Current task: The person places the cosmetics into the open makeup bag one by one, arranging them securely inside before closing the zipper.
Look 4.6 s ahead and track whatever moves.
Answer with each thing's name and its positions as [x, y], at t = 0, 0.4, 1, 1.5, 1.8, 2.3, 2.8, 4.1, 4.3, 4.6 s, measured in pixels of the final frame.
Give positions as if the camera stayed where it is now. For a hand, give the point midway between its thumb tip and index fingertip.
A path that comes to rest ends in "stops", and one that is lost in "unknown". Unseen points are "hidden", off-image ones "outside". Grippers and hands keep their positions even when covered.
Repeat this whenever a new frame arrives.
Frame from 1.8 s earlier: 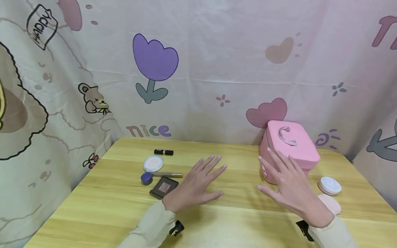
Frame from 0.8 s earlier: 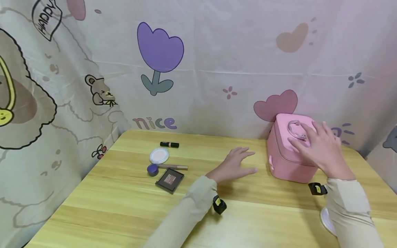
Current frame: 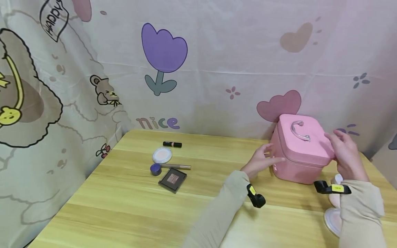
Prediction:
pink makeup case with silver handle: [301, 149] [301, 148] [299, 149] [288, 151] [282, 151] [270, 154] [262, 154] [245, 159] [244, 159] [242, 160]
left hand: [277, 152] [283, 153] [279, 153] [268, 154] [261, 155] [249, 157] [239, 159] [222, 167] [221, 167] [218, 169]

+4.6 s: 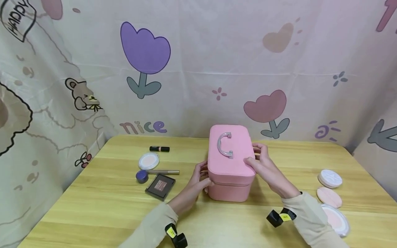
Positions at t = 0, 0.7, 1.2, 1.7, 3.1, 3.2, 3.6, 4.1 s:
pink makeup case with silver handle: [230, 163] [229, 163] [228, 163] [228, 163] [237, 165] [237, 164] [240, 164] [241, 165]
right hand: [246, 152] [240, 149] [211, 172] [212, 169] [286, 144] [288, 143] [295, 152] [299, 158]

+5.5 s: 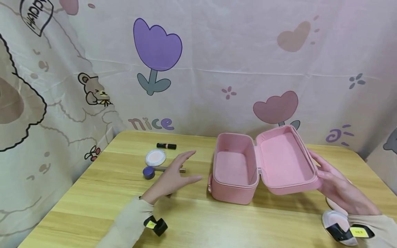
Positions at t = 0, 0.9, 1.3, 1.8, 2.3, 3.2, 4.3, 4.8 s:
dark square eyeshadow compact: [167, 183] [167, 183] [167, 183] [167, 183] [168, 184] [172, 182] [182, 179] [190, 173]
left hand: [195, 167] [169, 188] [169, 184] [167, 184] [164, 186] [168, 185] [177, 183] [185, 176]

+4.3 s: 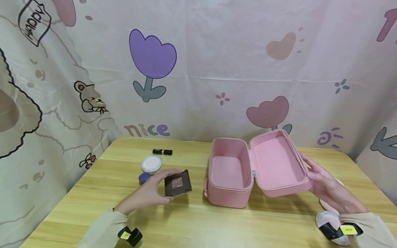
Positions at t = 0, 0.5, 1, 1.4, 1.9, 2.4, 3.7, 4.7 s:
dark square eyeshadow compact: [178, 183] [186, 177] [198, 172] [205, 170] [225, 169] [234, 169] [236, 170] [234, 182]
left hand: [173, 187] [181, 180] [193, 175] [201, 173] [221, 172] [230, 174] [233, 174] [237, 163]

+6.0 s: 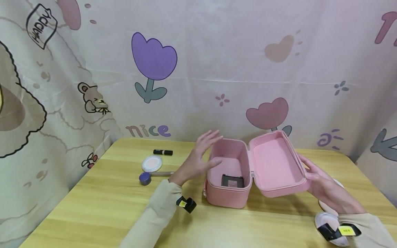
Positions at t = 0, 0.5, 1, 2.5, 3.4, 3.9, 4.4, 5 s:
small round white powder compact: [152, 164] [152, 164] [152, 164] [152, 164] [152, 164] [151, 160] [149, 161] [148, 153]
left hand: [218, 148] [191, 137] [173, 137] [145, 148] [149, 157] [148, 159] [144, 158] [140, 150]

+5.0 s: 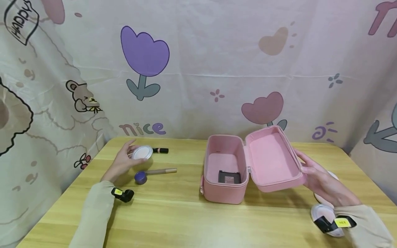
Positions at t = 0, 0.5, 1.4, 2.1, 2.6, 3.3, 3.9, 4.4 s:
small round white powder compact: [142, 154] [154, 153] [167, 158] [180, 163] [194, 166] [206, 168] [220, 168] [227, 168]
left hand: [134, 150] [149, 149] [165, 156] [178, 160] [193, 163] [205, 166] [219, 167] [225, 169]

